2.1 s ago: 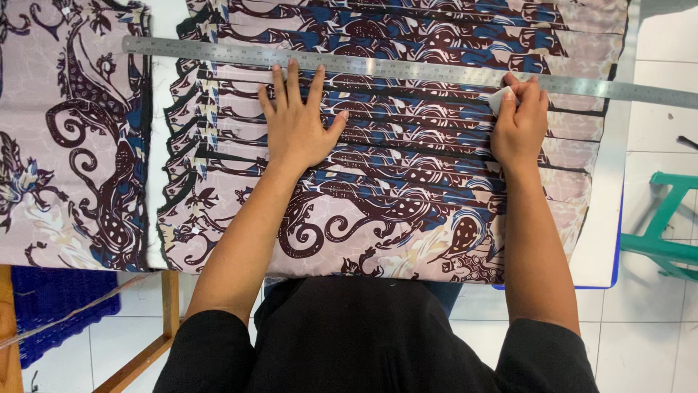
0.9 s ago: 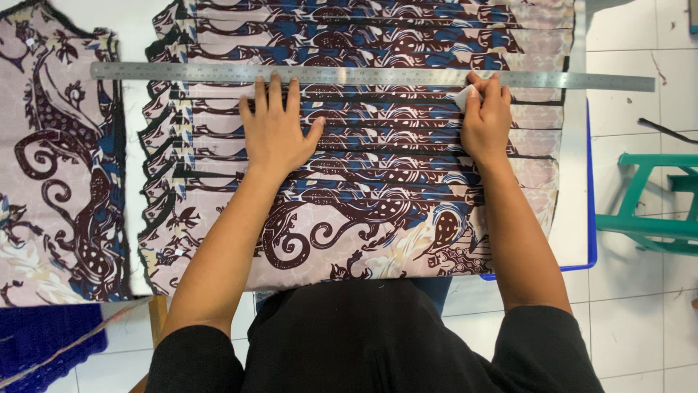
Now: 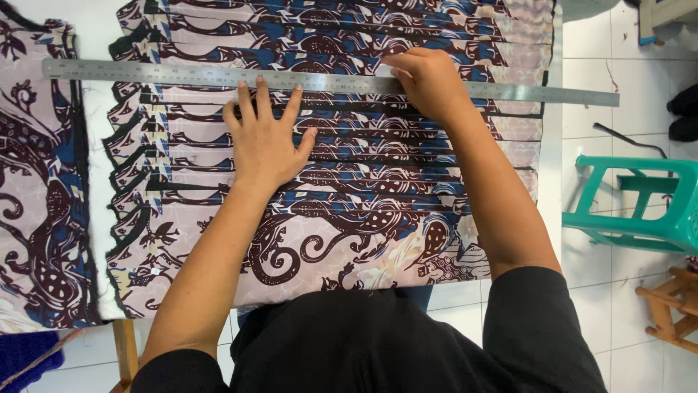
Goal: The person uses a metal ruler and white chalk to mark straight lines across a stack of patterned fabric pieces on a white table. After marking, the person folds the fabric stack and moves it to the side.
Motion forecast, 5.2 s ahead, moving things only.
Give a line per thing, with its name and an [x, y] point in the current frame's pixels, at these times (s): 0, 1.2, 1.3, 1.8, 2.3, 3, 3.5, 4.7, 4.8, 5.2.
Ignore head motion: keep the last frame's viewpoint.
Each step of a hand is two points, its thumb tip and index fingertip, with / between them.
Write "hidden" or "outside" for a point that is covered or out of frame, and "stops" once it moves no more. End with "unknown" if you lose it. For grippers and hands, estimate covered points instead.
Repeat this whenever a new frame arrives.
long metal ruler: [330, 83] [325, 83] [322, 81] [340, 94] [350, 98] [352, 100] [356, 95] [360, 91] [360, 87] [363, 109]
white tailor's chalk: [385, 70] [298, 27] [363, 40] [375, 83] [415, 87] [532, 93] [461, 119] [440, 117] [443, 117] [443, 138]
left hand: [311, 128]/[297, 85] [315, 134]/[292, 85] [319, 127]/[284, 75] [329, 98]/[255, 46] [314, 107]/[244, 70] [318, 109]/[246, 70] [310, 121]/[258, 95] [306, 132]/[262, 95] [305, 133]/[263, 96] [303, 153]/[257, 115]
right hand: [395, 69]/[384, 60] [313, 30]/[297, 2] [370, 44]/[358, 24] [387, 85]/[372, 74] [427, 90]/[415, 80] [536, 95]/[529, 87] [471, 121]/[473, 112] [445, 116]/[448, 97] [449, 120]/[452, 99] [447, 140]/[448, 135]

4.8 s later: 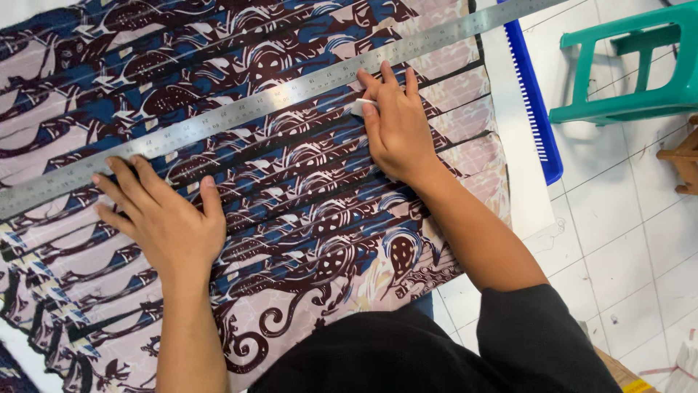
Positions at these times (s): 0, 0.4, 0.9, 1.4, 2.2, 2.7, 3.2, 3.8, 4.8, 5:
long metal ruler: [242, 110] [262, 130] [267, 132] [267, 133] [256, 121] [241, 133] [241, 129] [243, 133] [244, 136] [255, 129]
white tailor's chalk: [361, 107] [372, 131] [372, 132] [373, 133] [375, 123] [393, 130] [407, 127] [407, 129] [391, 123] [378, 120]
left hand: [208, 184]/[135, 164] [216, 205]/[142, 186] [217, 205]/[144, 189] [222, 208]/[149, 189] [224, 190]/[154, 172] [239, 185]/[171, 161] [246, 185]/[179, 158] [247, 187]/[181, 161] [241, 186]/[172, 167] [235, 191]/[167, 175]
right hand: [369, 109]/[365, 79] [377, 131]/[377, 124] [379, 131]/[377, 121] [378, 131]/[378, 125] [379, 123]/[378, 107] [399, 125]/[401, 120] [413, 122]/[415, 116] [414, 122]/[418, 118] [397, 122]/[392, 98] [383, 114]/[382, 108]

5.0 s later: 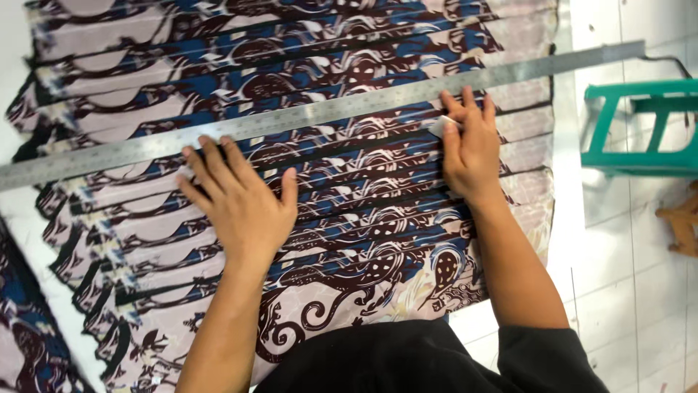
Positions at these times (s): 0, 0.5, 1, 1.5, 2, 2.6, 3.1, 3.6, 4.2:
long metal ruler: [322, 111] [336, 110] [335, 110] [337, 110] [335, 99] [294, 105] [261, 107] [261, 102] [261, 111]
white tailor's chalk: [442, 126] [441, 126] [439, 124] [439, 124] [438, 116] [351, 88] [333, 78] [196, 101] [17, 103]
left hand: [287, 170]/[221, 141] [291, 170]/[224, 141] [290, 174]/[222, 148] [288, 168]/[249, 127] [288, 156]/[277, 114] [276, 157]/[261, 115] [274, 155]/[258, 114] [284, 160]/[267, 117] [293, 163]/[277, 129]
right hand: [449, 121]/[448, 115] [449, 123]/[447, 115] [444, 123]/[447, 96] [446, 121]/[447, 114] [447, 115]/[453, 92] [360, 82]/[351, 73] [345, 79]/[333, 71] [212, 101]/[189, 91] [28, 102]/[6, 95]

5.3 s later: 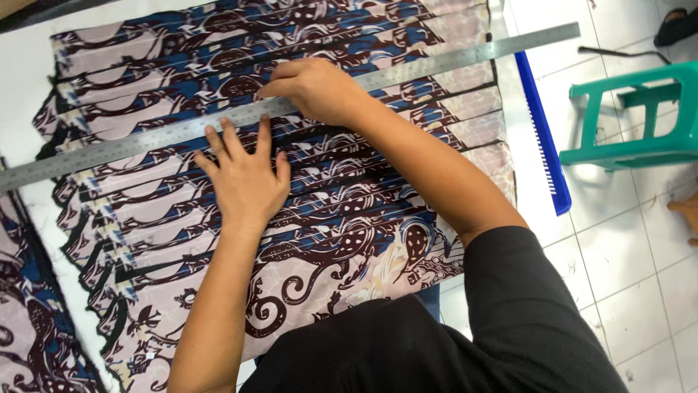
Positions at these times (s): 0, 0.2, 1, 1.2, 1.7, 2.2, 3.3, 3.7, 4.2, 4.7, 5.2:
long metal ruler: [294, 102] [296, 103] [303, 102] [303, 101] [292, 98] [297, 96] [294, 87] [287, 103] [268, 100] stops
white tailor's chalk: [262, 99] [322, 84] [353, 90] [361, 92] [382, 95] hidden [370, 88] [384, 77] [385, 83] stops
left hand: [280, 153]/[262, 115] [280, 155]/[261, 116] [278, 155]/[259, 119] [278, 154]/[260, 119] [276, 151]/[257, 118] [278, 152]/[258, 122] [292, 137]/[244, 100] [309, 134]/[253, 108] [307, 134]/[255, 101] [308, 137]/[260, 103] [306, 139]/[256, 104]
right hand: [284, 94]/[260, 91] [342, 81]/[320, 81] [487, 43]/[475, 41] [519, 36]/[507, 32] [390, 98]/[384, 89] [356, 103]/[354, 90] [373, 90]/[370, 83] [388, 78]/[387, 71] [389, 77]/[389, 71] [386, 78]/[387, 72] [385, 82]/[385, 75]

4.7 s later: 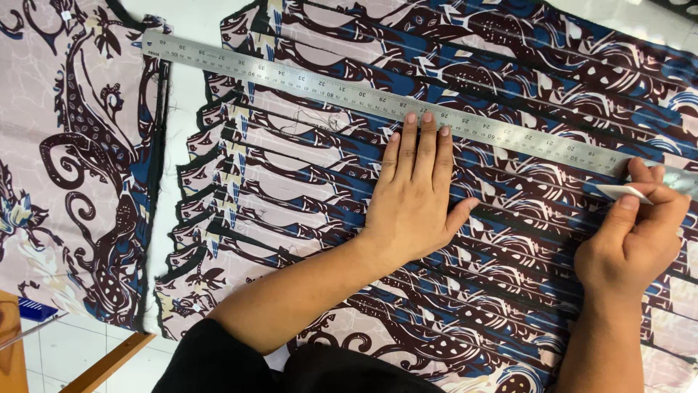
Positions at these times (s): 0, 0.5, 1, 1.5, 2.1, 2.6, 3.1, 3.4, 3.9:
long metal ruler: [449, 121] [451, 123] [445, 121] [487, 139] [501, 145] stops
white tailor's chalk: [622, 193] [615, 194] [620, 188] [575, 180] [571, 183] [571, 175] stops
left hand: [475, 199]/[441, 129] [470, 200]/[436, 127] [471, 197]/[435, 125] [455, 200]/[418, 136] [456, 201]/[441, 140] [455, 201]/[442, 139] [451, 201]/[437, 142] stops
right hand: [635, 193]/[640, 185] [627, 194]/[632, 183] [627, 189]/[635, 181] [584, 184]/[586, 175] [579, 186]/[583, 178] [580, 178]/[580, 171] [573, 179]/[575, 172] [574, 178]/[575, 172] [579, 179]/[579, 173]

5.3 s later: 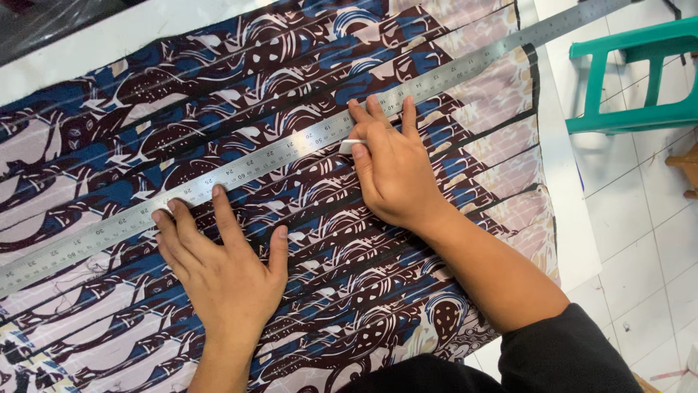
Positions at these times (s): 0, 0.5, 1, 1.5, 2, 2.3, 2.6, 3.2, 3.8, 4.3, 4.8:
long metal ruler: [268, 158] [263, 164] [224, 184] [218, 182] [233, 175] [262, 170] [273, 177] [257, 193] [247, 193] [239, 195] [255, 187]
white tailor's chalk: [350, 146] [354, 149] [376, 166] [374, 162] [376, 144] [383, 132] [383, 138] [421, 97] [352, 133] [209, 199] [19, 254]
left hand: [279, 227]/[211, 193] [280, 228]/[203, 199] [288, 237]/[212, 193] [282, 237]/[209, 190] [287, 229]/[230, 182] [302, 226]/[251, 185] [307, 230]/[257, 190] [304, 235]/[249, 197] [310, 232]/[253, 190] [308, 236]/[251, 195] [309, 238]/[267, 199]
right hand: [357, 145]/[355, 134] [363, 143]/[360, 136] [383, 161]/[385, 155] [380, 158]/[383, 150] [377, 139]/[377, 133] [392, 132]/[389, 122] [389, 139]/[387, 130] [430, 96]/[427, 85] [362, 125]/[354, 121] [226, 195]/[207, 188] [38, 253]/[22, 247]

